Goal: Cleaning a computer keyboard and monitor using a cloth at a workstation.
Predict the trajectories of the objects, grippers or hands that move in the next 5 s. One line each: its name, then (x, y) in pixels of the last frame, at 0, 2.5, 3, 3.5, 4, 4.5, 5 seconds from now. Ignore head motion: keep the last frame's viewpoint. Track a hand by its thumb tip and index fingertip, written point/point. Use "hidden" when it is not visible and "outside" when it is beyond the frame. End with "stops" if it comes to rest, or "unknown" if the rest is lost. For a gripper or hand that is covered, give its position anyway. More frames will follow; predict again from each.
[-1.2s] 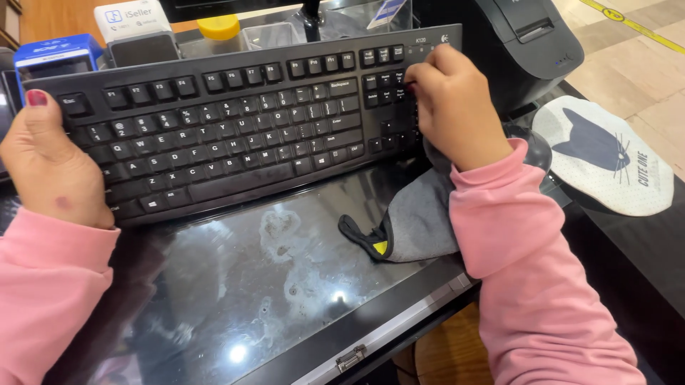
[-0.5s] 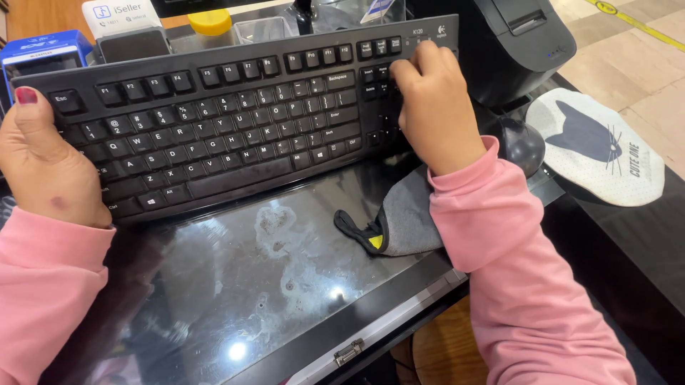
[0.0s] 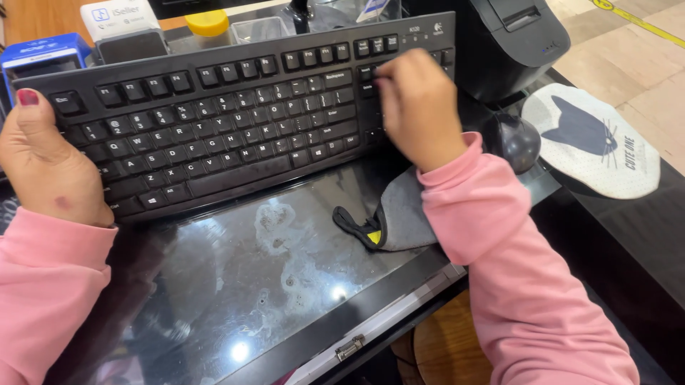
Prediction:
black Logitech keyboard: (242, 119) (242, 126) (243, 121) (244, 123) (288, 124) (333, 128) (333, 128)
left hand: (31, 119)/(85, 120) outside/(60, 93) (7, 90)/(64, 93) (4, 107)/(56, 110) (127, 96)/(119, 130) (129, 152)/(100, 123) (341, 135)/(340, 115)
right hand: (387, 79)/(387, 74) (431, 96)/(424, 87) (432, 99)/(433, 90) (414, 122)/(410, 114) (423, 127)/(428, 122) (441, 123)/(442, 117) (422, 124)/(426, 122)

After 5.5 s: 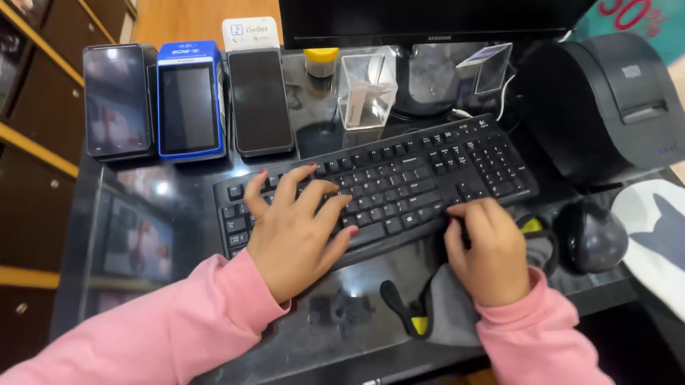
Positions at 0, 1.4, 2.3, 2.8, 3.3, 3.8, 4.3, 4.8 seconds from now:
black Logitech keyboard: (380, 187) (408, 224) hidden hidden hidden (338, 243) (309, 235) (306, 236)
gray and yellow cleaning cloth: (455, 299) (487, 324) (466, 315) (452, 305) (473, 313) (441, 344) (434, 334) (429, 336)
left hand: (352, 225)/(346, 199) (288, 217)/(288, 216) unknown
right hand: (457, 220)/(455, 210) (498, 225)/(501, 215) (491, 225)/(503, 231) (494, 224)/(505, 229) (519, 234)/(521, 237) (420, 233)/(423, 226) (397, 221)/(396, 212) (387, 211)/(388, 209)

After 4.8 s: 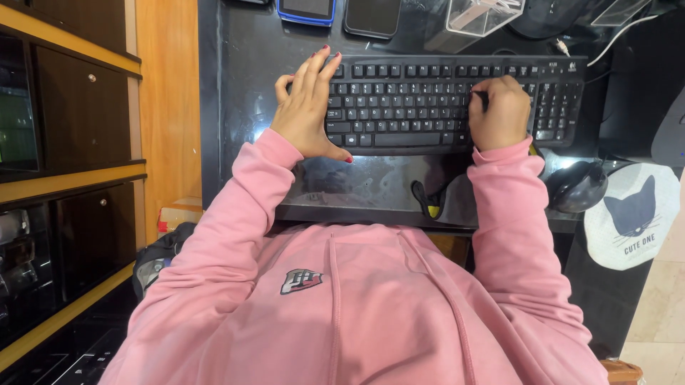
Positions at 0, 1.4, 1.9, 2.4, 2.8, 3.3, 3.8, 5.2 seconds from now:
gray and yellow cleaning cloth: (458, 195) (468, 184) (470, 187) (465, 187) (460, 194) (466, 191) (466, 190) (459, 197)
right hand: (476, 96)/(477, 94) (511, 97)/(516, 89) (512, 98)/(514, 93) (502, 101)/(506, 94) (487, 100)/(486, 96) (503, 102)/(493, 99) (497, 91)/(492, 85) (482, 103)/(477, 97)

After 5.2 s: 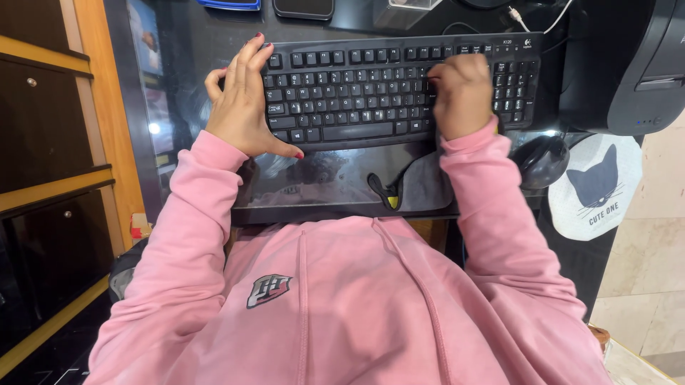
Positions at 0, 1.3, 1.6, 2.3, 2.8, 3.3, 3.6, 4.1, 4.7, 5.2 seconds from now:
black Logitech keyboard: (394, 90) (397, 90) (397, 90) (402, 84) (398, 77) (398, 64) (397, 66) (398, 68) (400, 76) (397, 76)
gray and yellow cleaning cloth: (424, 182) (424, 186) (416, 185) (538, 196) (509, 148) (495, 138) (459, 93) (468, 57) (453, 119) (444, 132)
left hand: (299, 159)/(266, 46) (417, 203)/(422, 142) (395, 183)/(398, 175) (324, 141)/(281, 56) (315, 156)/(258, 40) (318, 145)/(263, 29) (318, 145)/(264, 31) (320, 144)/(260, 28) (320, 149)/(264, 46) (322, 151)/(266, 54)
right hand: (440, 80)/(433, 74) (433, 164)/(436, 150) (438, 187)/(442, 175) (561, 194)/(571, 162) (525, 116)/(539, 98) (504, 119)/(500, 102) (465, 98)/(460, 69) (472, 82)/(463, 57) (447, 88)/(458, 77) (450, 79)/(453, 76)

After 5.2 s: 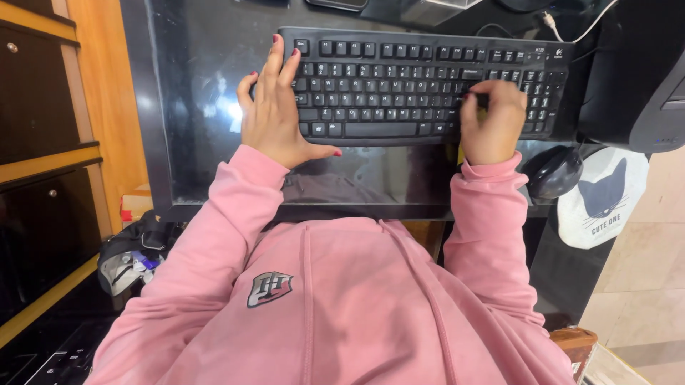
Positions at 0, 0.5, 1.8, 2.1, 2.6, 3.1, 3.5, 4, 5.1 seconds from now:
black Logitech keyboard: (423, 90) (420, 93) (427, 97) (426, 92) (421, 97) (420, 100) (417, 101) (415, 106) (409, 103)
gray and yellow cleaning cloth: (462, 150) (465, 146) (452, 145) (452, 146) (440, 140) (440, 140) (444, 148) (453, 151) (446, 174)
left hand: (337, 158)/(293, 54) (336, 161)/(294, 59) (335, 160)/(312, 37) (331, 160)/(309, 37) (329, 163)/(307, 41) (328, 166)/(306, 48) (327, 168)/(306, 50) (326, 172)/(305, 56) (408, 147)/(413, 97)
right hand: (475, 96)/(478, 94) (474, 97)/(479, 92) (461, 92)/(463, 87) (464, 89)/(466, 83) (447, 81)/(450, 77) (448, 77)/(450, 73) (449, 90)/(451, 84) (475, 81)/(476, 74) (440, 98)/(431, 95)

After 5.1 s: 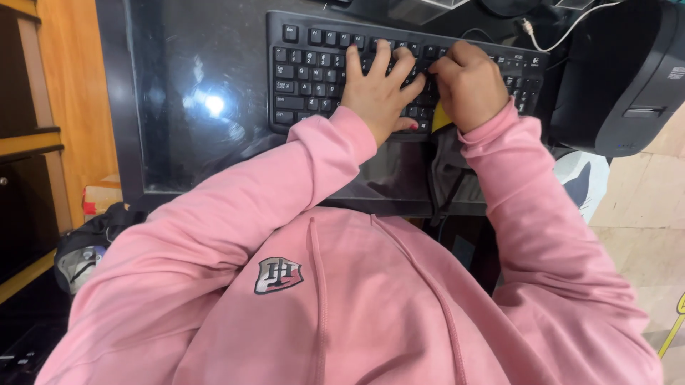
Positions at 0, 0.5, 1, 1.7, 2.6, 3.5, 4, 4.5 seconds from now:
black Logitech keyboard: (412, 83) (416, 82) (412, 70) (409, 61) (400, 68) (392, 69) (388, 70) (386, 73)
gray and yellow cleaning cloth: (449, 150) (453, 143) (454, 132) (462, 126) (449, 134) (447, 139) (446, 128) (442, 138)
left hand: (412, 125)/(420, 73) (405, 112)/(413, 71) (409, 114)/(418, 62) (407, 111)/(417, 58) (419, 114)/(415, 61) (419, 106)/(405, 55) (416, 109)/(401, 56) (402, 99)/(394, 72)
right hand: (447, 74)/(438, 70) (447, 77)/(437, 70) (464, 67)/(448, 58) (445, 68)/(436, 61) (453, 68)/(437, 66) (437, 67)/(422, 61) (437, 59)/(422, 55) (436, 67)/(419, 70)

